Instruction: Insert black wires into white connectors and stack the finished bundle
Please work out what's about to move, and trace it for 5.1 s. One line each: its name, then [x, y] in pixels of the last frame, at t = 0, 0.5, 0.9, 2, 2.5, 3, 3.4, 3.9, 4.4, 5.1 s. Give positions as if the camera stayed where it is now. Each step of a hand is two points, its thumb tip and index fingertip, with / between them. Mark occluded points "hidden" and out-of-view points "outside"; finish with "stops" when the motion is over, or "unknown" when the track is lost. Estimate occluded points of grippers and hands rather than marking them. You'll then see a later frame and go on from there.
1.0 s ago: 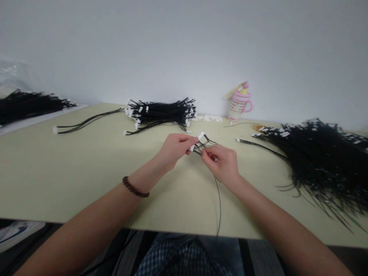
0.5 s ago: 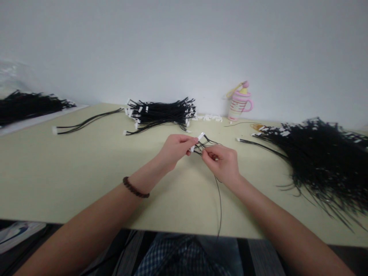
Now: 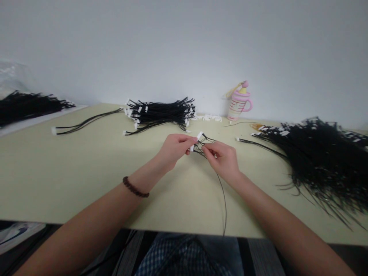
black wire harness with white connectors: [201, 146] [203, 149] [203, 148] [202, 148] [204, 149] [200, 136] [201, 137] [208, 151] [202, 150] [196, 144]
left hand: [200, 139]/[198, 144] [202, 144]/[202, 150] [203, 143]/[202, 148] [203, 144]/[203, 149] [205, 146]/[205, 151] [185, 129]/[186, 130] [184, 126]/[185, 128] [200, 149]/[198, 154] [201, 150]/[198, 157] [193, 141]/[192, 146]
right hand: [205, 148]/[203, 152] [204, 151]/[203, 157] [204, 151]/[203, 156] [204, 151]/[204, 157] [204, 152]/[205, 159] [213, 138]/[213, 144] [208, 150]/[211, 155] [212, 153]/[210, 152] [210, 150]/[209, 148] outside/[170, 275]

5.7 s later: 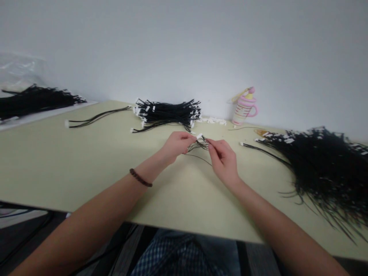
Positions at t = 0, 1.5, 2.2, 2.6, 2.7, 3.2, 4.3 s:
black wire harness with white connectors: [200, 144] [202, 151] stops
right hand: [211, 146]/[205, 140] [207, 150]/[206, 155] [206, 149]/[206, 156] [206, 148]/[209, 150] stops

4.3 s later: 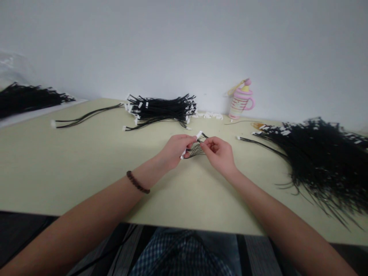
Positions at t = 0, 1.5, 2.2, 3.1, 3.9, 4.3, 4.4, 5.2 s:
left hand: [198, 140]/[194, 144] [196, 136]/[195, 141] [199, 139]/[195, 145] [199, 138]/[196, 143] [200, 141]/[197, 147] [201, 144]/[199, 150] [201, 143]/[199, 149] [200, 140]/[196, 146]

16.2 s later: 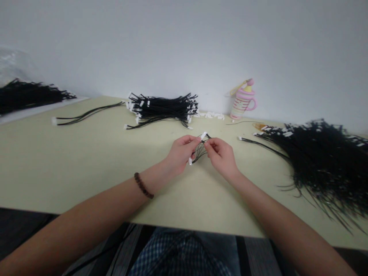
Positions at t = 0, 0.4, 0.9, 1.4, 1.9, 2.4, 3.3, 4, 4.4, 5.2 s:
black wire harness with white connectors: [201, 148] [201, 149] [201, 150] [200, 151] [200, 150] [199, 147] [214, 170] [196, 141] [202, 135] [211, 154]
left hand: [203, 139]/[201, 143] [204, 140]/[201, 146] [204, 140]/[201, 145] [205, 141]/[203, 147] [203, 141]/[201, 145] [200, 136]/[198, 141] [207, 163]/[201, 167] [199, 156]/[196, 161] [181, 143]/[185, 140] [184, 129]/[182, 130]
right hand: [205, 144]/[205, 149] [206, 145]/[206, 150] [205, 146]/[206, 150] [205, 146]/[204, 149] [204, 146]/[203, 148] [204, 145]/[203, 146] [214, 140]/[217, 143] [198, 150]/[200, 157] [223, 140]/[226, 150] [224, 149]/[224, 154]

